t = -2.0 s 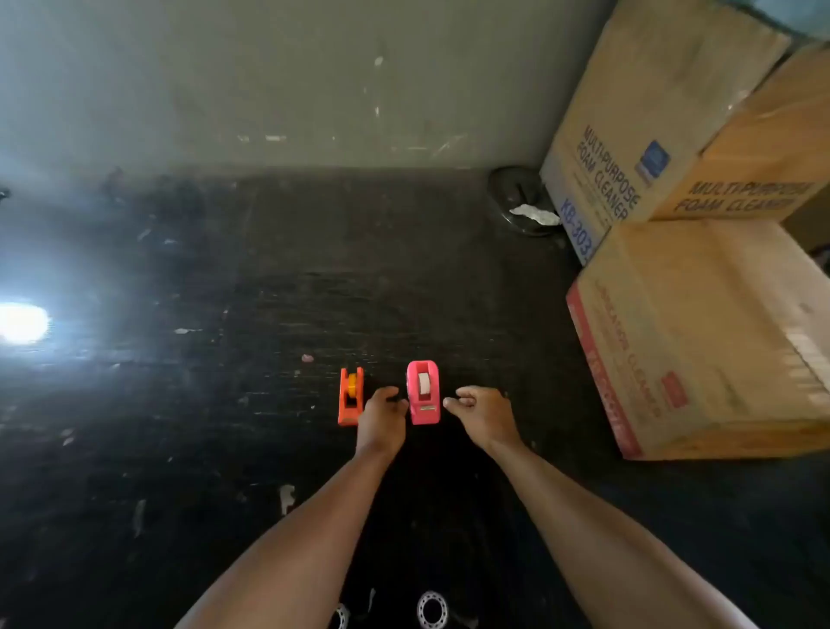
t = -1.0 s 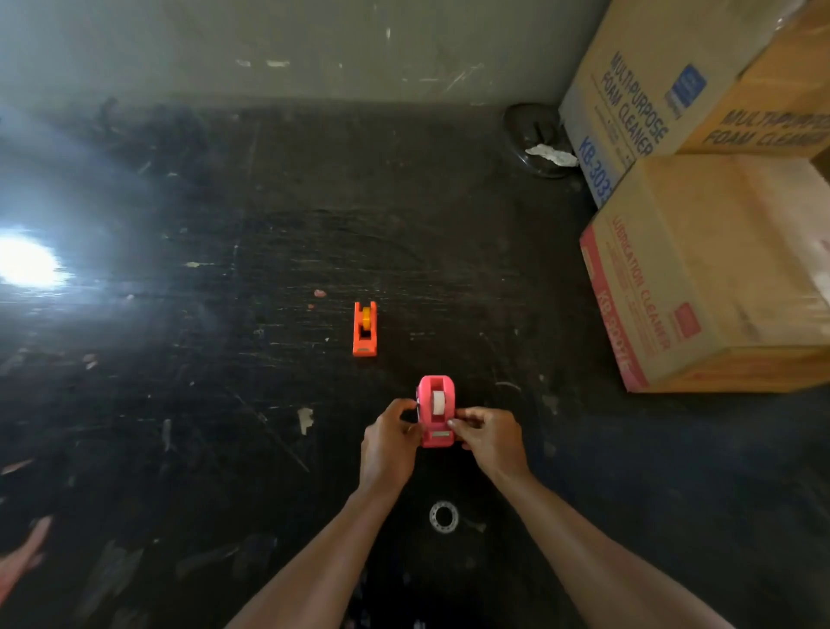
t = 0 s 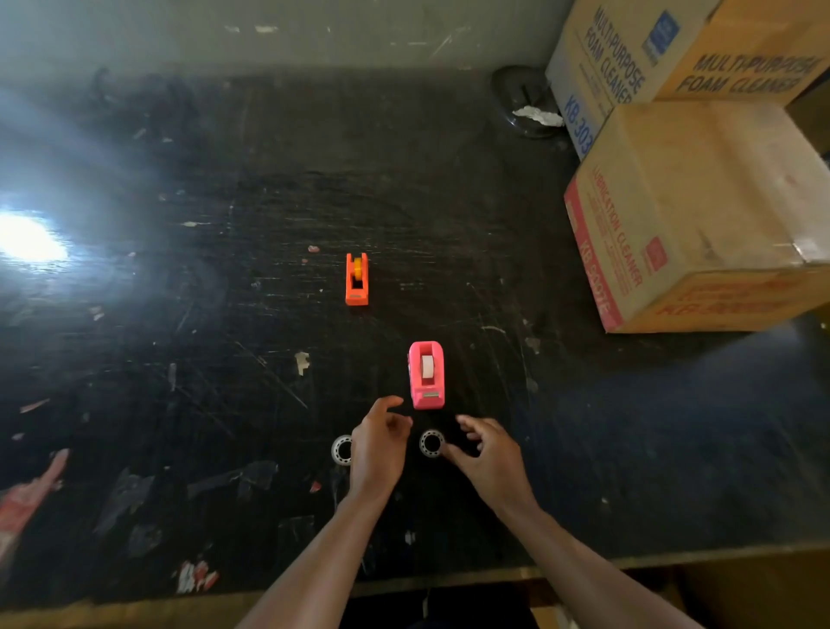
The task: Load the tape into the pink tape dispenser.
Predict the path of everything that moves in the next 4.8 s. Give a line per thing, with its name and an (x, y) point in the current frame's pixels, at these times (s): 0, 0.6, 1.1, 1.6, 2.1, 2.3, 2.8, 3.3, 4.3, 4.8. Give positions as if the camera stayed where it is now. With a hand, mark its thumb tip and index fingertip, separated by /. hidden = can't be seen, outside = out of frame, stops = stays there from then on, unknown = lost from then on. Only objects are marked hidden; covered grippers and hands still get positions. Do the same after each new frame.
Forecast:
white tape roll: (427, 367) (427, 367) (427, 367) (427, 367) (428, 363) (428, 363) (432, 367) (437, 385) (482, 420) (482, 420)
small clear plastic spindle: hidden hidden hidden hidden hidden hidden hidden (423, 387) (411, 424) (419, 430)
left hand: (400, 418)/(396, 395) (404, 404)/(398, 381) (404, 389)/(395, 366) (405, 375)/(398, 352) (407, 377)/(400, 352) (407, 375)/(401, 351) (410, 370)/(412, 354) (417, 388)/(421, 382) (397, 423)/(405, 422) (408, 426)/(416, 426)
right hand: (445, 445)/(459, 413) (429, 441)/(454, 406) (436, 405)/(455, 381) (432, 373)/(440, 346) (429, 374)/(429, 347) (428, 371)/(427, 345) (434, 378)/(432, 350) (439, 397)/(436, 373) (444, 461)/(461, 422) (430, 449)/(438, 417)

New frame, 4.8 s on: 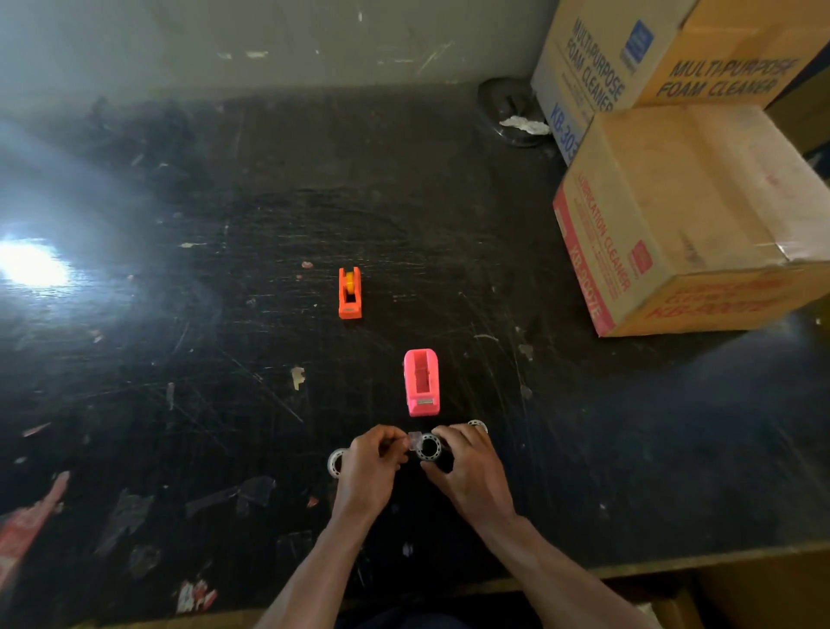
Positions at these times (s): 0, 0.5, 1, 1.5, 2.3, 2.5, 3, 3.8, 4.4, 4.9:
clear tape roll: (428, 446) (432, 424) (431, 416) (423, 388) (426, 371) (424, 368) (423, 369) (423, 371) (423, 379) (423, 380)
small clear plastic spindle: (412, 441) (421, 423) (421, 415) hidden hidden hidden hidden hidden hidden hidden
left hand: (402, 437)/(409, 438) (411, 423)/(421, 421) (409, 417)/(421, 412) (410, 393)/(416, 388) (409, 375)/(415, 371) (410, 372)/(411, 368) (409, 378)/(414, 360) (404, 382)/(418, 359) (403, 380)/(414, 356) (404, 392)/(418, 365)
right hand: (425, 460)/(433, 428) (427, 444)/(433, 408) (429, 436)/(425, 403) (423, 405)/(435, 375) (426, 380)/(425, 366) (426, 378)/(424, 366) (423, 374)/(425, 366) (429, 393)/(426, 386) (433, 407)/(428, 394) (431, 400)/(427, 387)

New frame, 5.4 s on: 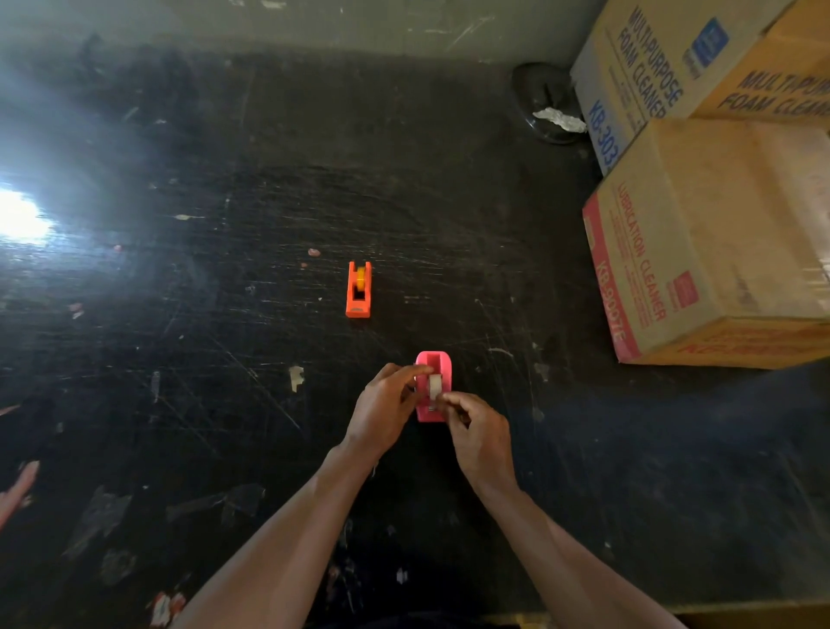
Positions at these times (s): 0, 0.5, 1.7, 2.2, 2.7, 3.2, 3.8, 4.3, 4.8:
left hand: (420, 396)/(428, 366) (421, 394)/(434, 363) (421, 386)/(432, 365) (428, 383)/(434, 362) (427, 379)/(432, 355) (428, 374)/(436, 354) (425, 373)/(437, 354) (425, 371)/(437, 351) (422, 364)/(435, 353)
right hand: (444, 409)/(438, 394) (444, 408)/(438, 392) (436, 424)/(429, 408) (443, 412)/(435, 397) (442, 399)/(436, 383) (444, 394)/(439, 377) (443, 412)/(436, 395) (435, 426)/(436, 403) (439, 438)/(433, 401)

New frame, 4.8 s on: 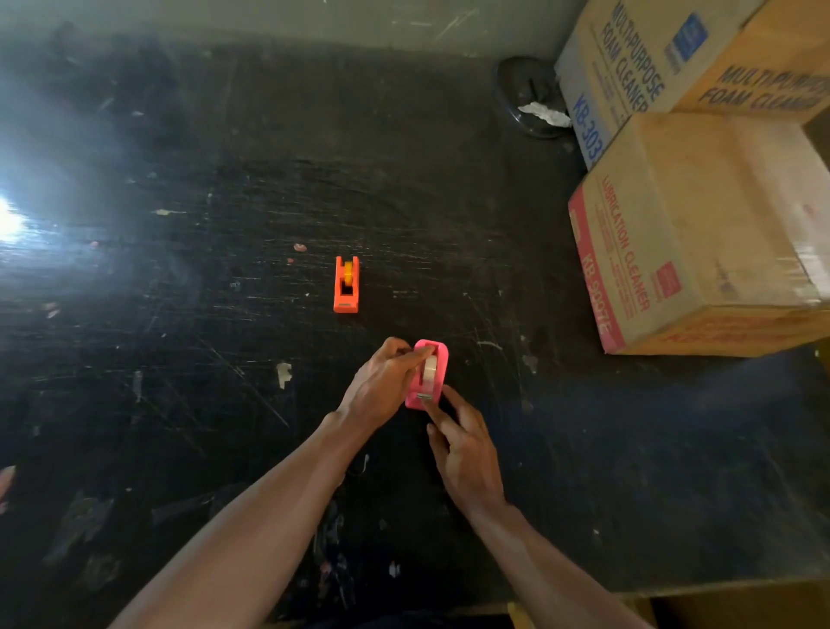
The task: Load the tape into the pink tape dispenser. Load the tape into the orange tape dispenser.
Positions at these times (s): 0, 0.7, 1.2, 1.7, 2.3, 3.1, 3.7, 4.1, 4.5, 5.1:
pink tape dispenser: (427, 375) (427, 375) (430, 297) (422, 269) stops
orange tape dispenser main body: (349, 285) (349, 285) (349, 285) (349, 285) (349, 285) (395, 396) (430, 441) (434, 436) (431, 430) (449, 435)
orange tape dispenser side half: (337, 284) (337, 284) (337, 284) (337, 284) (338, 282) (382, 392) (378, 431) (356, 389) (350, 397) (350, 397)
clear tape roll: (429, 368) (429, 367) (434, 291) (424, 260) stops
yellow tape roll: (348, 272) (348, 272) (348, 272) (348, 272) (349, 272) (394, 379) (425, 427) (429, 421) (426, 414) (412, 424)
left hand: (412, 358)/(425, 347) (355, 355)/(339, 325) (346, 356)/(324, 327) (345, 356)/(324, 328) (328, 277)/(329, 269) (381, 388)/(379, 375) (377, 425)/(373, 412) (363, 406)/(352, 385) (408, 423)/(397, 388) (415, 434)/(410, 402)
right hand: (430, 432)/(424, 394) (398, 397)/(450, 369) (413, 317)/(449, 297) (399, 288)/(451, 270) (362, 281)/(368, 272) (404, 389)/(400, 374) (436, 439)/(432, 421) (439, 431)/(437, 414) (437, 425)/(434, 409) (454, 431)/(453, 416)

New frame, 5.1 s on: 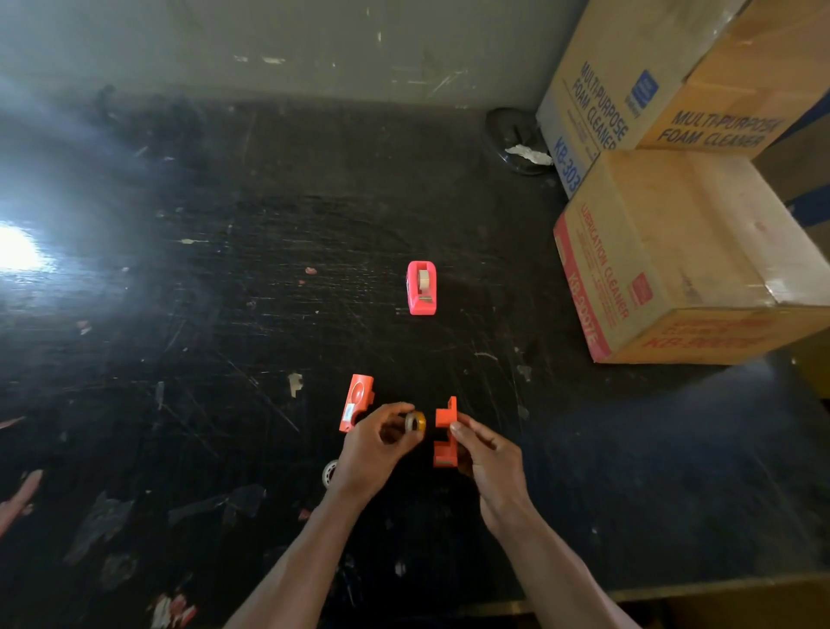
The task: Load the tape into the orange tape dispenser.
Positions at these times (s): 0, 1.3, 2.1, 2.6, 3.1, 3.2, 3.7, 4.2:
orange tape dispenser main body: (450, 433) (442, 447) (434, 458) (431, 449) (421, 433) (418, 430) (419, 420) (418, 420)
clear tape roll: (335, 473) (339, 475) (372, 451) (412, 428) (417, 407) (415, 404) stops
yellow tape roll: (415, 423) (408, 438) stops
left hand: (418, 432)/(413, 403) (353, 490)/(338, 446) (382, 462)/(371, 438) (412, 442)/(404, 416) (416, 421)/(408, 392) (414, 417)/(402, 389) (352, 412)/(338, 388) (358, 419)/(350, 383)
right hand: (454, 427)/(453, 415) (446, 439)/(447, 424) (439, 451)/(438, 434) (435, 441)/(434, 424) (431, 426)/(421, 416) (428, 424)/(417, 414) (423, 412)/(421, 404) (422, 410)/(421, 402)

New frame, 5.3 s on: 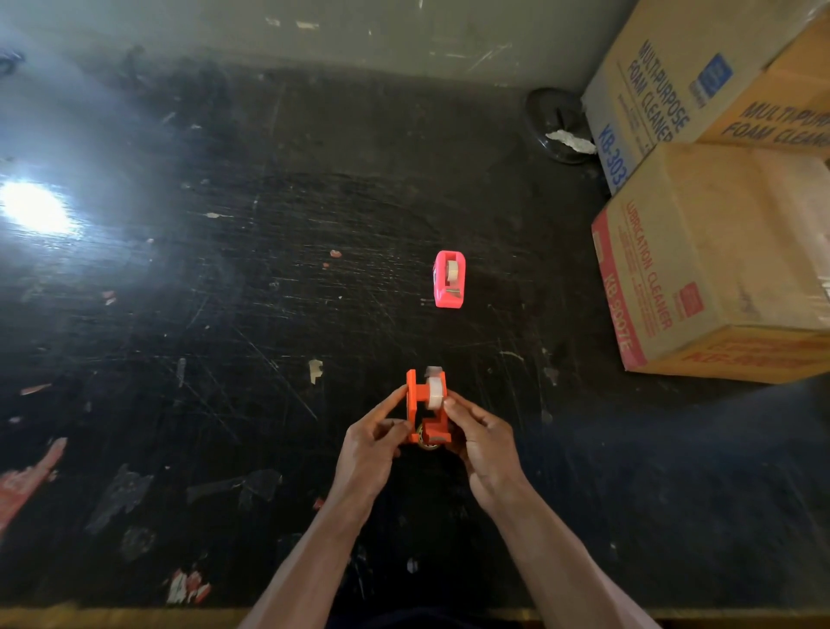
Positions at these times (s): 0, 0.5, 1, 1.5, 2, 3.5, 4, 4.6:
orange tape dispenser main body: (438, 412) (429, 408) (411, 416) (379, 420) stops
orange tape dispenser side half: (412, 406) (414, 404) (395, 412) (366, 418) stops
clear tape roll: (434, 390) (427, 388) (407, 398) (376, 404) stops
left hand: (407, 417)/(407, 380) (409, 416)/(407, 379) (391, 426)/(388, 391) (362, 431)/(356, 395) (369, 436)/(365, 387) (372, 409)/(371, 385) stops
right hand: (444, 403)/(441, 394) (435, 402)/(433, 390) (421, 412)/(414, 398) (386, 414)/(390, 399) (391, 412)/(389, 393) (376, 385)/(371, 379) (381, 393)/(376, 389) (383, 405)/(380, 405)

